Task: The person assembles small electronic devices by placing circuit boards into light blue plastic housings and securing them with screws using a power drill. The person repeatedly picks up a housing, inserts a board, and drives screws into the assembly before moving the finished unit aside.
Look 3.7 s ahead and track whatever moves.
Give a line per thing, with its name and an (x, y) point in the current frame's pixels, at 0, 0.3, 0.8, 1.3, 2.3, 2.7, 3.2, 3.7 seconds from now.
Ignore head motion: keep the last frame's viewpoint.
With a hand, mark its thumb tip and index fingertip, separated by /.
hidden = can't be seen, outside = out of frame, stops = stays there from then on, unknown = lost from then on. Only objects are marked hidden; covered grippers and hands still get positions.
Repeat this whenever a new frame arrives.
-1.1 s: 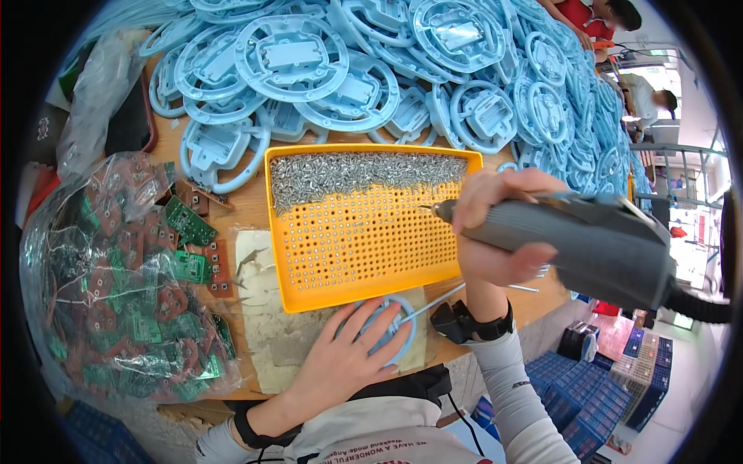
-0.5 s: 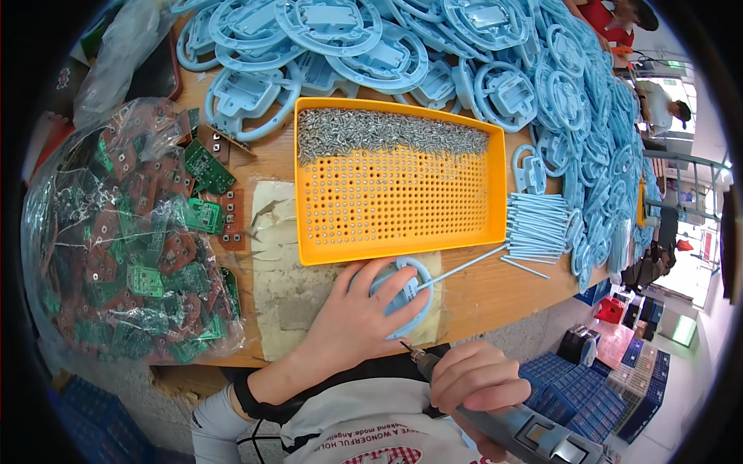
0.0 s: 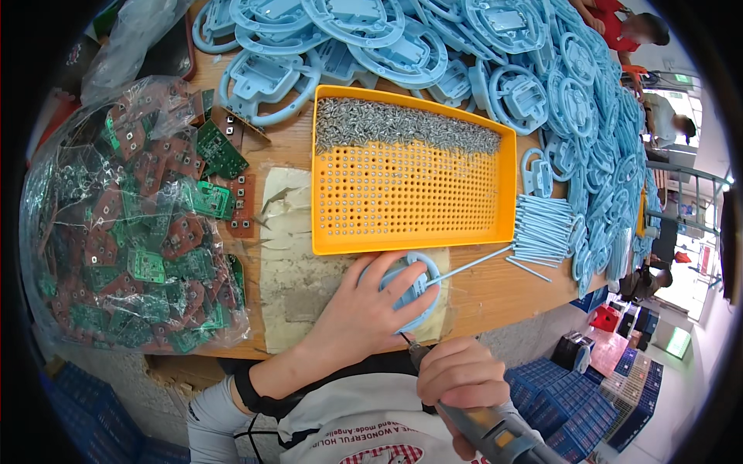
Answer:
gray electric screwdriver: (485, 427) (481, 424) (570, 399) (603, 200) (599, 328) (553, 351) (526, 393) (541, 334)
light blue round housing with antenna rod: (407, 290) (408, 290) (404, 294) (393, 294) (372, 294) (372, 290) (374, 292) (375, 284)
right hand: (437, 415)/(434, 396) (427, 409)/(430, 398) (547, 423)/(527, 387) (604, 220)/(551, 139) (594, 394)/(564, 286) (524, 402)/(504, 306) (476, 422)/(474, 330) (497, 377)/(462, 304)

